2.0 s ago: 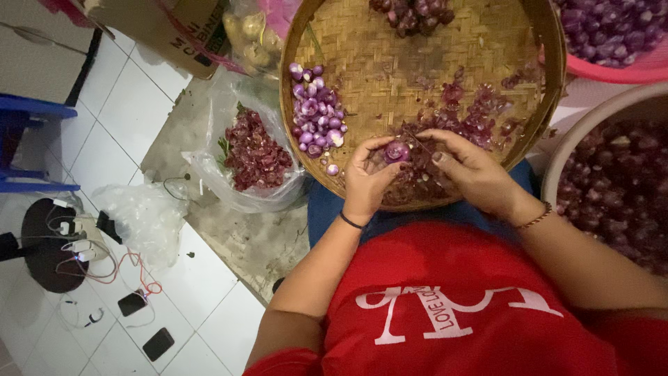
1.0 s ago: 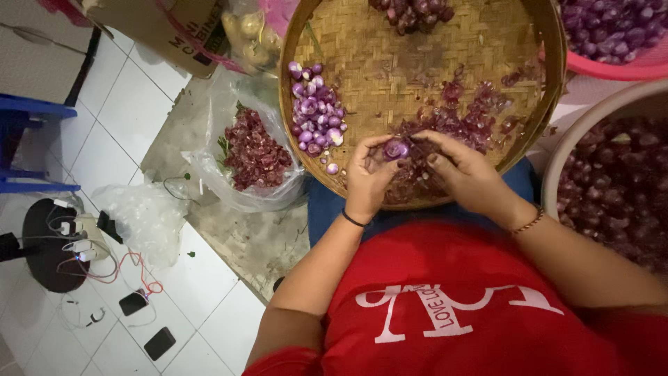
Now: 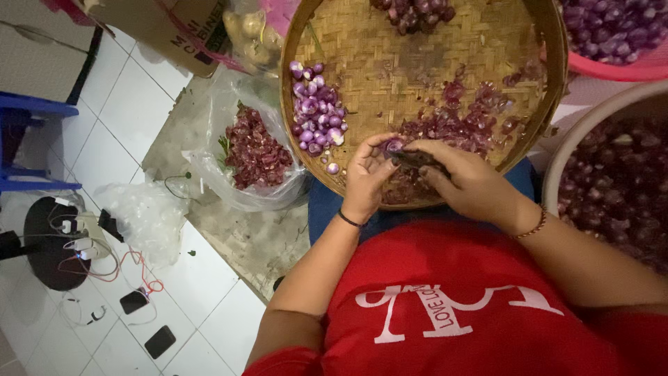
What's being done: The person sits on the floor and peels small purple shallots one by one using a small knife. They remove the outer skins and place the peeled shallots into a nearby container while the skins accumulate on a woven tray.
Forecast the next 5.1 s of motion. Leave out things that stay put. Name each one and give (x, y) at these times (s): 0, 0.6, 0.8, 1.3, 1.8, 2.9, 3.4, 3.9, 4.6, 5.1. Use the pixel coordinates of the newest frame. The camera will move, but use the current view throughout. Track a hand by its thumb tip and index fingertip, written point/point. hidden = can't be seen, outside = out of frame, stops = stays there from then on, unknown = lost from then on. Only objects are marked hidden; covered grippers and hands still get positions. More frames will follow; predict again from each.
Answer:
small dark knife: (409, 158) (414, 151) (419, 148) (450, 121) (455, 136) outside (411, 62) (405, 64) (389, 116) (379, 135)
round purple shallot: (394, 147) (395, 152) (399, 153) (375, 148) (305, 123) hidden hidden hidden hidden hidden
small purple shallot: hidden hidden hidden hidden hidden hidden (401, 90) (395, 79) (376, 107) (370, 129)
left hand: (395, 161)/(392, 135) (395, 161)/(393, 137) (393, 163)/(393, 141) (375, 157)/(372, 138) (310, 135)/(298, 112) (371, 128)/(364, 102) (396, 94)/(394, 83) (394, 80)/(395, 75) (368, 114)/(369, 99) (372, 137)/(367, 120)
right hand: (424, 175)/(408, 146) (427, 164)/(413, 145) (430, 162)/(415, 142) (457, 136)/(448, 110) (453, 152)/(454, 137) outside (407, 92)/(413, 68) (407, 80)/(406, 60) (399, 128)/(394, 90) (393, 147)/(386, 114)

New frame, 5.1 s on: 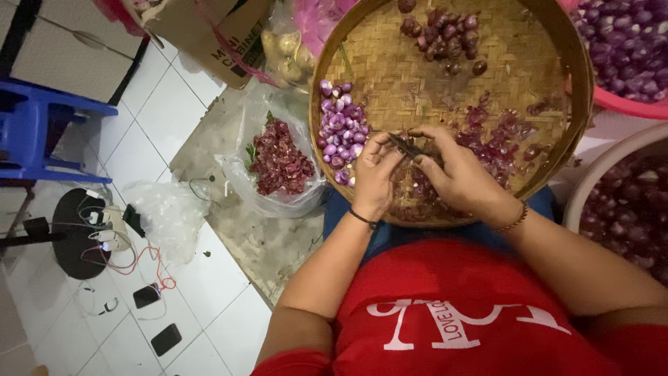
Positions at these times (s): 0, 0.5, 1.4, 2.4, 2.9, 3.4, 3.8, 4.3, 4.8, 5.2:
small dark knife: (409, 148) (407, 141) (426, 146) (411, 154) (412, 148) (426, 144) (432, 137) (432, 135) (413, 150) (430, 146)
small purple shallot: (398, 143) (405, 151) (409, 156) (403, 154) (405, 153) stops
left hand: (400, 150)/(396, 134) (407, 154)/(404, 141) (403, 158)/(408, 145) (402, 161)/(399, 140) (403, 157)/(404, 143) (403, 154)/(406, 139) (396, 155)/(400, 141) (401, 156)/(396, 136) (407, 159)/(397, 141) (402, 158)/(399, 141)
right hand: (421, 162)/(418, 130) (423, 156)/(424, 137) (437, 151)/(425, 146) (425, 169)/(416, 135) (427, 165)/(421, 141) (431, 154)/(421, 140) (432, 151)/(425, 136) (440, 151)/(435, 129) (428, 167)/(421, 141) (433, 165)/(419, 145)

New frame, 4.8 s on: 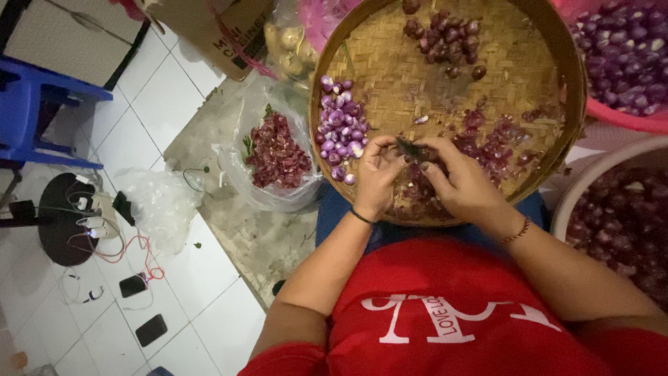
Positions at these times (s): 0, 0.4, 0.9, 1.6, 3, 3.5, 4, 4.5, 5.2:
small dark knife: (412, 149) (429, 146) (431, 144) (418, 157) (419, 154) (431, 148) (429, 140) (494, 61) (440, 149)
small purple shallot: (479, 72) (479, 72) (479, 72) (479, 72) (479, 72) (479, 72) (479, 72) (454, 108) (422, 156)
left hand: (405, 159)/(396, 141) (401, 157)/(398, 141) (403, 152)/(404, 137) (397, 151)/(401, 139) (398, 149)/(400, 143) (399, 151)/(405, 142) (407, 162)/(411, 142) (353, 132)/(357, 119) (418, 159)/(425, 147)
right hand: (427, 167)/(421, 142) (431, 165)/(418, 145) (435, 161)/(425, 142) (427, 171)/(424, 143) (426, 169)/(423, 142) (433, 162)/(423, 145) (438, 158)/(430, 138) (491, 77)/(498, 52) (429, 167)/(432, 145)

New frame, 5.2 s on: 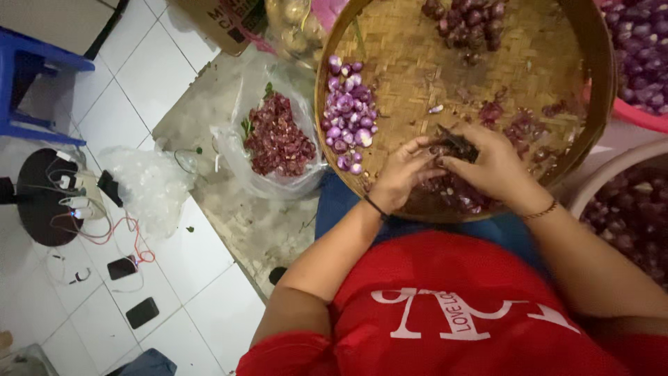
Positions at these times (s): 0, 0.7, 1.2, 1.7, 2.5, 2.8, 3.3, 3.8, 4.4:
small dark knife: (457, 142) (450, 159) (441, 156) (453, 141) (446, 156) (456, 153) (470, 145) (444, 158) (469, 148)
left hand: (432, 151)/(439, 139) (427, 155)/(430, 139) (430, 161)/(431, 146) (429, 158)/(432, 141) (427, 154)/(424, 143) (427, 153)/(425, 139) (423, 153)/(427, 133) (427, 153)/(435, 136) (430, 160)/(436, 138)
right hand: (444, 161)/(448, 137) (452, 170)/(452, 140) (452, 171)/(452, 149) (462, 156)/(460, 141) (454, 169)/(455, 143) (456, 168)/(447, 147) (469, 166)/(461, 145) (455, 173)/(453, 142) (467, 159)/(459, 143)

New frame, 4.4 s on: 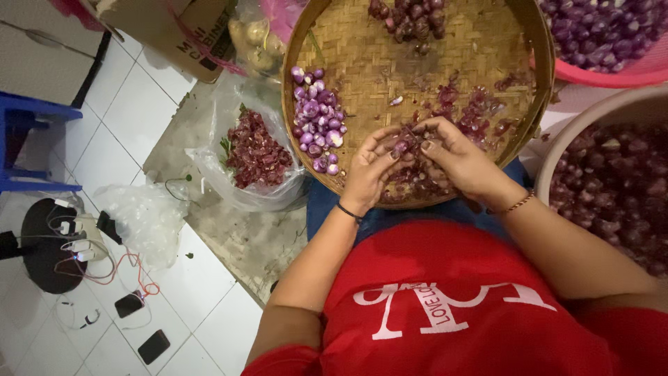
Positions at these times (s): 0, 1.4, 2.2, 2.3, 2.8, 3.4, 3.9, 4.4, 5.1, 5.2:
small dark knife: (424, 137) (417, 142) (428, 135) (429, 135) (414, 143) (417, 142) (404, 148) (423, 130) (439, 43) (427, 42)
small purple shallot: (401, 147) (395, 144) (398, 145) (395, 145) (394, 146) (391, 144) (391, 145) (386, 145) hidden hidden
left hand: (393, 154)/(395, 133) (393, 153)/(393, 138) (390, 156)/(393, 139) (387, 156)/(390, 138) (392, 151)/(386, 131) (390, 148)/(387, 132) (387, 146)/(385, 135) (381, 148)/(382, 135) (338, 134)/(336, 121) (358, 148)/(359, 136)
right hand: (423, 148)/(415, 134) (419, 161)/(405, 139) (429, 148)/(415, 133) (430, 147)/(418, 129) (418, 158)/(404, 141) (424, 158)/(409, 130) (419, 163)/(404, 138) (432, 147)/(414, 127) (447, 64)/(454, 46) (438, 57)/(442, 38)

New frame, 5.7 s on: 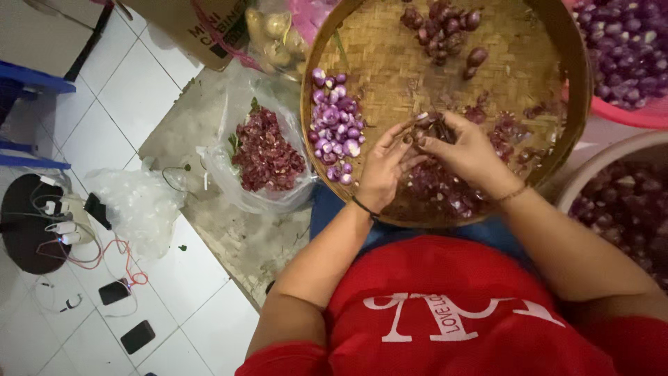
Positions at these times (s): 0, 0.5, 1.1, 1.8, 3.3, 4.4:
small dark knife: (440, 127) (428, 162) (427, 164) (454, 143) (433, 166) (430, 171)
dark red shallot: (420, 135) (416, 153) (420, 160) (422, 162) (420, 161) (413, 163)
left hand: (407, 141)/(413, 124) (409, 160)/(414, 141) (417, 166)/(424, 153) (415, 169)/(419, 150) (416, 161)/(418, 152) (412, 164)/(415, 146)
right hand: (422, 142)/(419, 125) (442, 181)/(438, 143) (439, 178)/(438, 154) (451, 157)/(448, 140) (445, 182)/(440, 155) (450, 187)/(445, 158)

